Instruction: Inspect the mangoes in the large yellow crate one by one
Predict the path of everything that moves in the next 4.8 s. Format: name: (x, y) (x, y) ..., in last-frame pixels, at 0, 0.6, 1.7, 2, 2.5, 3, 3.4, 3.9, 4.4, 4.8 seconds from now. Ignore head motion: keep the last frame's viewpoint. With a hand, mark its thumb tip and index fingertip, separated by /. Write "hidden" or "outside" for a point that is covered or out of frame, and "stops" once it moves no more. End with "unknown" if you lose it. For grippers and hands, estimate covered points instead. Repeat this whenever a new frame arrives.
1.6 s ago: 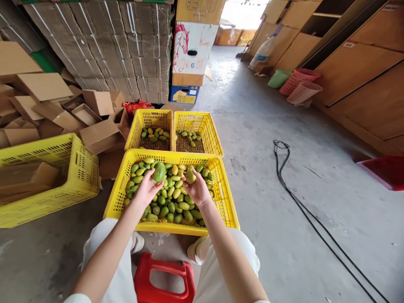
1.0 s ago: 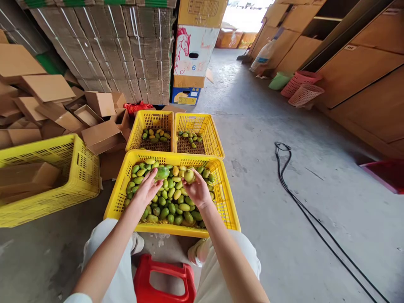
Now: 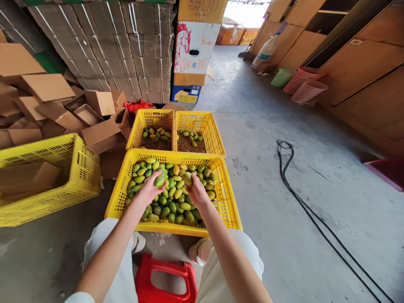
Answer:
large green mango: (160, 178) (165, 178) (165, 175) (163, 178) (162, 179) (159, 180) (159, 177) (158, 174) (157, 181) (152, 183)
left hand: (164, 170)/(162, 173) (167, 172)/(164, 172) (164, 171)/(158, 170) (162, 170)/(164, 169) (160, 167)/(165, 169) (161, 167)/(162, 171) (154, 164)/(162, 167) (153, 167)/(161, 163) (159, 170)/(158, 169) (151, 172)/(154, 174)

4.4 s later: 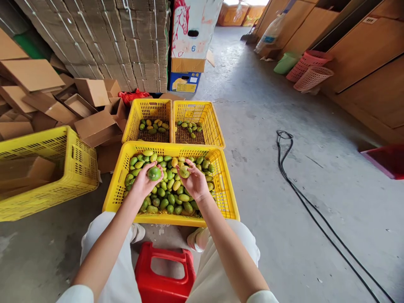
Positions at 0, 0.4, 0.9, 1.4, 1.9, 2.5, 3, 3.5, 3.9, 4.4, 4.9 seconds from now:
small yellow-green mango: (185, 171) (186, 174) (187, 169) (189, 169) (192, 168) (189, 172) (190, 172) (186, 172) (182, 169) (179, 166) (184, 169)
right hand: (186, 169)/(188, 162) (186, 167)/(189, 164) (188, 162)/(185, 162) (192, 160)/(186, 161) (196, 158)/(189, 164) (192, 158)/(183, 164) (191, 158)/(185, 168) (185, 159)/(185, 166) (182, 163)/(184, 164) (183, 164)/(183, 161) (187, 160)/(186, 159)

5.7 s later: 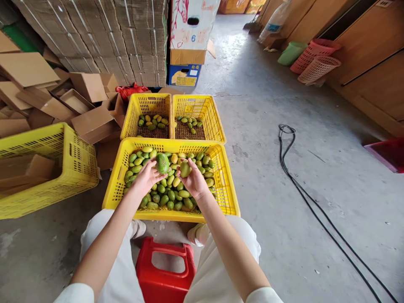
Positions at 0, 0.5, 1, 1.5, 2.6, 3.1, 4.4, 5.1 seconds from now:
large green mango: (162, 163) (157, 167) (158, 167) (158, 167) (160, 165) (157, 163) (154, 169) (158, 168)
right hand: (185, 156)/(185, 159) (186, 156)/(181, 161) (186, 160)/(184, 162) (183, 162)/(185, 163) (180, 171)/(181, 157) (181, 165)/(182, 159) (186, 165)/(183, 161) (185, 164)/(185, 162)

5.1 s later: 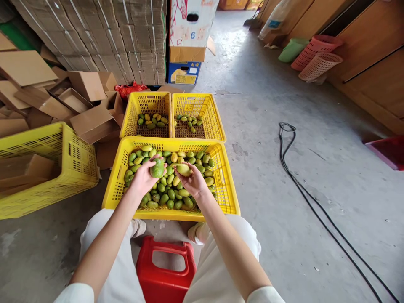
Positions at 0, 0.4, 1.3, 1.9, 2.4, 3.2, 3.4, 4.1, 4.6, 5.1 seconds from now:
small yellow-green mango: (184, 169) (182, 178) (179, 170) (182, 173) (184, 171) (189, 169) (187, 168) (185, 166) (185, 166) (181, 169)
left hand: (158, 163)/(157, 156) (156, 162)/(156, 157) (159, 164)/(156, 160) (156, 163)/(154, 159) (155, 162)/(154, 156) (147, 154)/(152, 157) (148, 156)/(155, 159) (155, 161)/(153, 157) (161, 166)/(155, 160) (161, 166)/(158, 159)
right hand: (185, 163)/(185, 161) (175, 165)/(178, 168) (171, 174)/(180, 165) (181, 164)/(183, 164) unknown

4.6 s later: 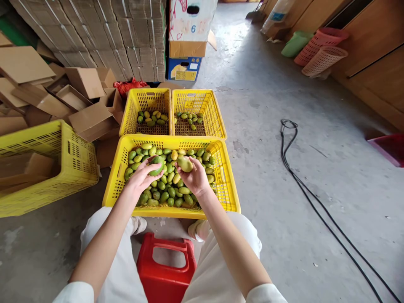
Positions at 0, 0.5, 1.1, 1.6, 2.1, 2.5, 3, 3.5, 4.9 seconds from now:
large green mango: (156, 165) (159, 167) (153, 172) (154, 140) hidden hidden hidden hidden hidden
small yellow-green mango: (185, 164) (181, 167) (184, 172) (191, 146) hidden hidden hidden hidden hidden
left hand: (161, 164)/(155, 157) (161, 164)/(158, 157) (156, 166)/(150, 163) (151, 135)/(150, 133) unknown
right hand: (185, 156)/(187, 158) (181, 163)/(185, 159) (184, 168)/(189, 165) (194, 141)/(196, 143) (191, 163)/(188, 161) (178, 184)/(180, 183) (160, 190)/(157, 183) (162, 193)/(162, 189) (197, 164)/(197, 167)

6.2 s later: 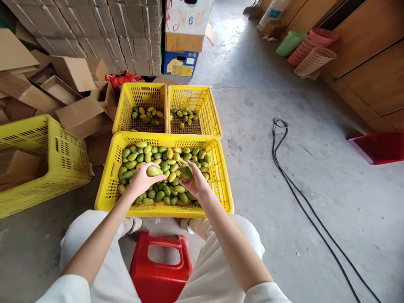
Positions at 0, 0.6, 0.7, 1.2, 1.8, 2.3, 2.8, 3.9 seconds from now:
plump light green mango: (155, 172) (158, 166) (159, 167) (152, 172) (152, 169) (158, 167) (150, 167) (156, 164)
small dark green mango: (186, 172) (185, 166) (185, 167) (187, 172) (182, 172) (182, 168) (178, 169) (182, 166)
left hand: (165, 176)/(159, 169) (168, 174)/(156, 162) (167, 171)/(157, 164) (150, 161)/(158, 164) (151, 160)/(156, 162) (160, 160)/(152, 163) (150, 157)/(152, 156) (156, 163)/(156, 154)
right hand: (183, 160)/(182, 162) (185, 162)/(187, 159) (187, 163)/(189, 160) (183, 164)/(190, 164) (181, 162)/(183, 163) (181, 157)/(180, 163) (182, 164)/(183, 159) (181, 159)/(183, 159)

